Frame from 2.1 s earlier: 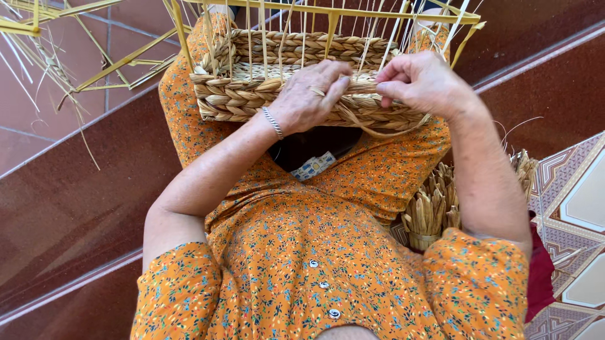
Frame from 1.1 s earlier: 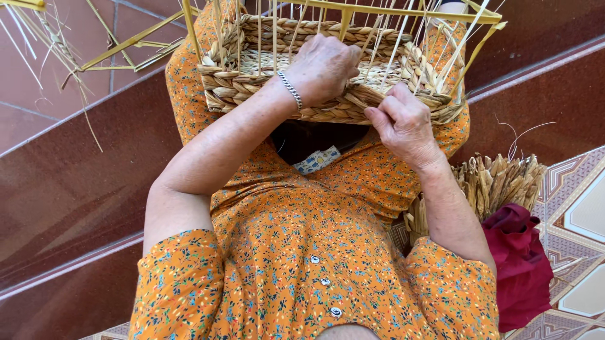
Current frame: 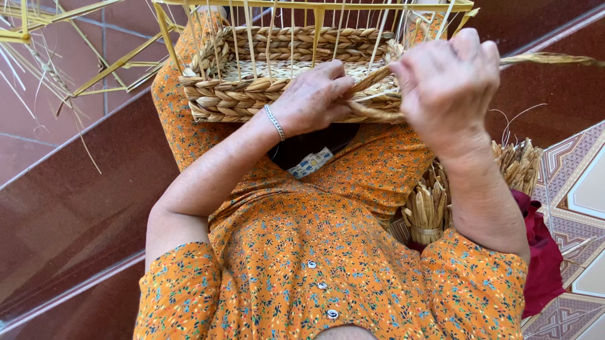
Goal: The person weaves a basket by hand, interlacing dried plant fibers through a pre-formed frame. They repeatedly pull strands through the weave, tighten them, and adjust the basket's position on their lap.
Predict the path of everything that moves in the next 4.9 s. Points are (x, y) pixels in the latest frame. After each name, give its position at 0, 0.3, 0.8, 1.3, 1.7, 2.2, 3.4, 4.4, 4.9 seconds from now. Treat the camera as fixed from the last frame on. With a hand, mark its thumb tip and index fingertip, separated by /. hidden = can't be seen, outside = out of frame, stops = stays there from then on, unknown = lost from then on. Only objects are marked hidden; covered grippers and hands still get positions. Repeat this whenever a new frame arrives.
woven basket with bamboo frame: (302, 68) (306, 68) (311, 75) (316, 94) (320, 95) (339, 90) (312, 68) stops
dried fiber strand: hidden hidden hidden hidden hidden (466, 104) (380, 109) (484, 92) (400, 101)
left hand: (346, 112)/(343, 95) (346, 80)/(347, 72) (336, 99)/(337, 91) (324, 99)/(324, 98) (325, 100)/(322, 99) (336, 96)/(337, 91) (354, 74)/(357, 65) (373, 102)/(366, 87) (364, 91)/(366, 74)
right hand: (392, 64)/(411, 68) (414, 78)/(427, 81) (354, 83)/(378, 88) (483, 159)/(481, 161) (485, 179)/(489, 179) (472, 114)/(476, 113) (381, 113)/(384, 107) (386, 71)/(393, 71) (396, 84)/(405, 76)

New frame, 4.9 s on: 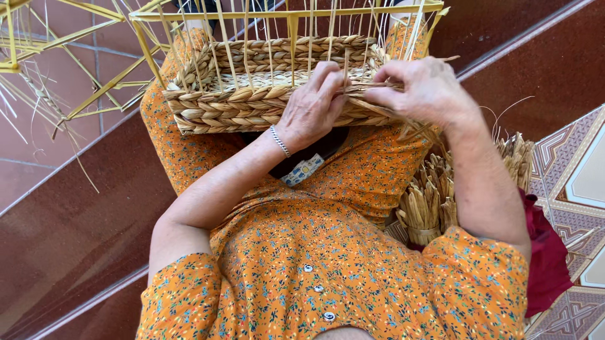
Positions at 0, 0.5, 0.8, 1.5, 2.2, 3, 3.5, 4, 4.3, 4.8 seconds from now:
woven basket with bamboo frame: (286, 77) (286, 81) (286, 85) (293, 87) (290, 87) (292, 88) (297, 85) (289, 86) stops
dried fiber strand: (378, 106) (375, 122) hidden hidden hidden hidden hidden hidden hidden hidden
left hand: (343, 98)/(342, 82) (344, 78)/(339, 69) (340, 82)/(326, 36) (352, 95)/(364, 84) (340, 102)/(362, 76) (361, 125)/(361, 108) (359, 109)/(357, 103) (357, 87)/(351, 43) (355, 79)/(362, 47) (367, 93)/(378, 80)
right hand: (373, 89)/(382, 81) (384, 116)/(390, 115) (517, 136)/(522, 132) (390, 139)/(398, 128) (382, 160)/(395, 152) (409, 90)/(416, 89) (374, 100)/(389, 90) (381, 107)/(395, 105) (375, 119)/(390, 102) (387, 117)/(394, 110)

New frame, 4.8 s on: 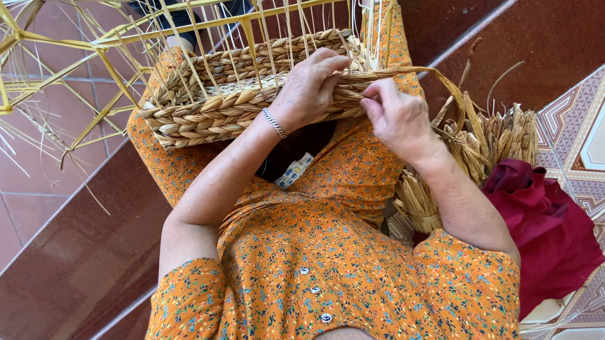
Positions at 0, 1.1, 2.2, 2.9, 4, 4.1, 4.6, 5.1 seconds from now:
woven basket with bamboo frame: (257, 83) (262, 80) (269, 81) (272, 73) (277, 76) (277, 75) (282, 75) (273, 77)
left hand: (338, 76)/(347, 61) (345, 102)/(346, 97) (360, 99)/(371, 73) (363, 93)/(367, 87) (365, 99)/(371, 71) (368, 82)/(368, 75) (379, 65)/(371, 30) (365, 49)/(360, 39)
right hand: (364, 98)/(371, 90) (358, 74)/(386, 67) (422, 59)/(422, 52) (375, 67)/(395, 59) (429, 79)/(436, 68) (432, 72)/(437, 62) (399, 75)/(410, 53) outside

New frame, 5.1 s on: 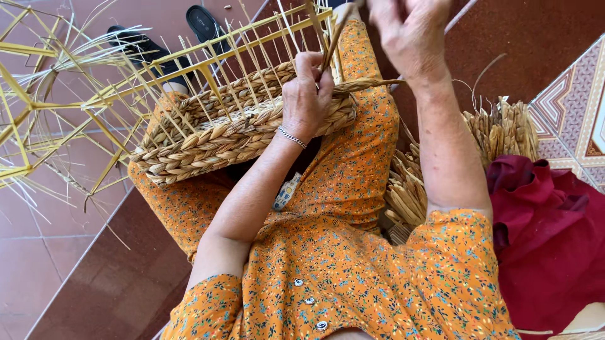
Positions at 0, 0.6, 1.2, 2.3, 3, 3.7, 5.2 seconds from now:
woven basket with bamboo frame: (241, 109) (244, 106) (245, 105) (246, 101) (262, 103) (253, 134) (217, 165)
left hand: (323, 70)/(316, 62) (330, 83)/(333, 72) (305, 80)/(311, 72) (360, 64)/(359, 66) (167, 126)/(169, 132) (186, 162)/(187, 163) (207, 172)/(205, 146)
right hand: (376, 1)/(371, 5) (361, 54)/(354, 44) (408, 47)/(398, 55) (448, 48)/(447, 50) (349, 99)/(366, 59) (340, 194)/(355, 196) (228, 170)/(236, 164)

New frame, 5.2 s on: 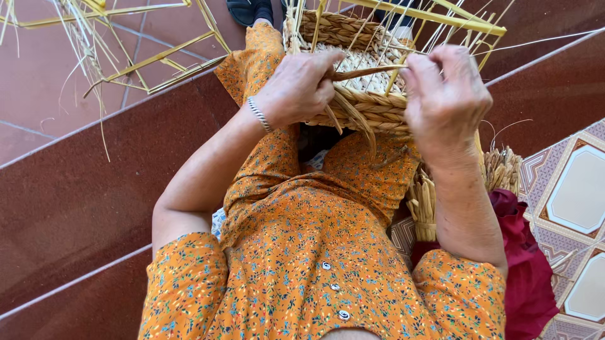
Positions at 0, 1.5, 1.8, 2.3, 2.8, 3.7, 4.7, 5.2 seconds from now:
woven basket with bamboo frame: (364, 68) (371, 90) (377, 87) (397, 77) (385, 67) (383, 62) (384, 63) (382, 91)
dried fiber strand: hidden (507, 164) (486, 156) (507, 106) (401, 95) (384, 95) hidden hidden
left hand: (329, 79)/(343, 53) (308, 95)/(307, 92) (305, 93)/(307, 86) (326, 92)/(329, 84) (330, 108)/(325, 103) (354, 78)/(369, 70) (346, 106)/(352, 96) (341, 87)/(351, 74)
right hand: (399, 65)/(411, 61) (443, 133)/(444, 141) (484, 154)/(487, 148) (503, 107)/(504, 114) (351, 86)/(364, 90) (366, 108)/(373, 95) (368, 82)/(389, 88) (492, 142)/(487, 146)

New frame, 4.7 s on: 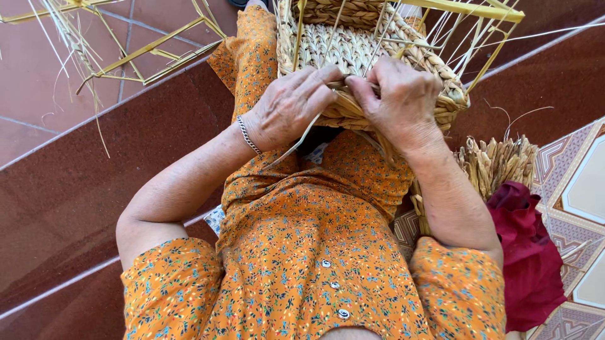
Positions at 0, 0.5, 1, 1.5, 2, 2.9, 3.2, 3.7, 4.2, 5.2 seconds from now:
woven basket with bamboo frame: (364, 57) (362, 87) (368, 91) (369, 85) (364, 67) (359, 51) (357, 56) (357, 49) (364, 48) (366, 59)
dried fiber strand: hidden hidden hidden (480, 163) (423, 100) (364, 92) (365, 110) (379, 85) (432, 65) (406, 117)
left hand: (323, 105)/(328, 96) (317, 84)/(325, 71) (310, 91)/(310, 83) (307, 90)/(307, 85) (308, 92)/(317, 86) (331, 64)/(336, 40) (331, 71)/(339, 57) (349, 86)/(356, 65) (352, 88)/(349, 79) (354, 61)/(356, 39)
right hand: (349, 77)/(372, 83) (487, 140)/(482, 144) (467, 169)/(467, 167) (484, 156)/(479, 159) (411, 101)/(424, 94) (354, 95)/(362, 94) (352, 111)/(364, 102) (377, 60)/(377, 52) (388, 61)/(395, 64) (418, 119)/(419, 116)

